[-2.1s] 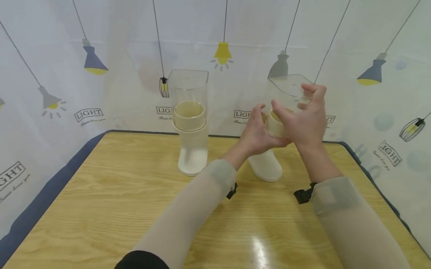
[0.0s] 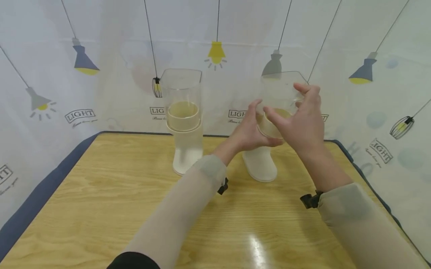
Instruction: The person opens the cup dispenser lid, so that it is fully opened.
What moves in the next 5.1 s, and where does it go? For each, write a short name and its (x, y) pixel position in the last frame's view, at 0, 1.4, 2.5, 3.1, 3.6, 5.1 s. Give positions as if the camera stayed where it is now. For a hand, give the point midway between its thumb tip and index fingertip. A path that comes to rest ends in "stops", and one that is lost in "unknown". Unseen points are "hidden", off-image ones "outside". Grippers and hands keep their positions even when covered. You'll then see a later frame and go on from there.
clear plastic dispenser lid: (281, 100) (350, 94) (349, 130) (329, 145) (322, 144) (319, 141)
right hand: (281, 98) (346, 87) (347, 122) (331, 136) (326, 138) (320, 135)

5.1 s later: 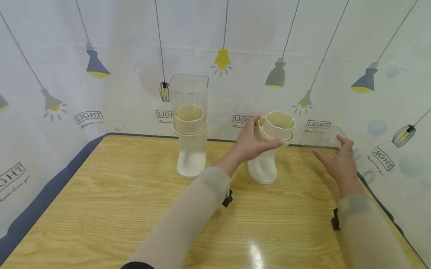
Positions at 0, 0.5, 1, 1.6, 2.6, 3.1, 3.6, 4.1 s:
left hand: (268, 128) (267, 127) (260, 131) (239, 154) (181, 151) (177, 122) (188, 116) (190, 120)
right hand: (322, 141) (324, 141) (330, 131) (288, 148) (232, 134) (206, 104) (191, 99) (193, 101)

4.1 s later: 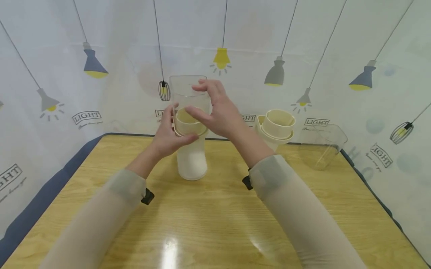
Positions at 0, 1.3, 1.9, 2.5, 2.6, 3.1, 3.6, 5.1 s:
clear plastic dispenser lid: (189, 103) (194, 103) (191, 102) (192, 102) (193, 102) (193, 102) (190, 101) (210, 83)
left hand: (189, 119) (195, 125) stops
right hand: (192, 100) (197, 101) (192, 100) (194, 99) (193, 99) (194, 99) (192, 100) (215, 84)

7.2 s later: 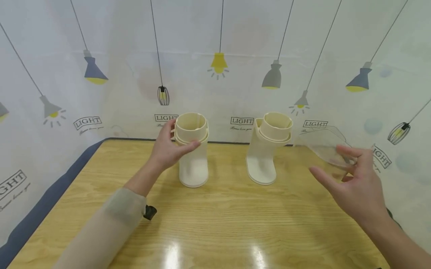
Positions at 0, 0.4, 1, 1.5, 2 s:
clear plastic dispenser lid: (321, 157) (330, 170) (342, 175) (339, 171) (339, 171)
right hand: (322, 159) (332, 165) (346, 165) (341, 162) (341, 161)

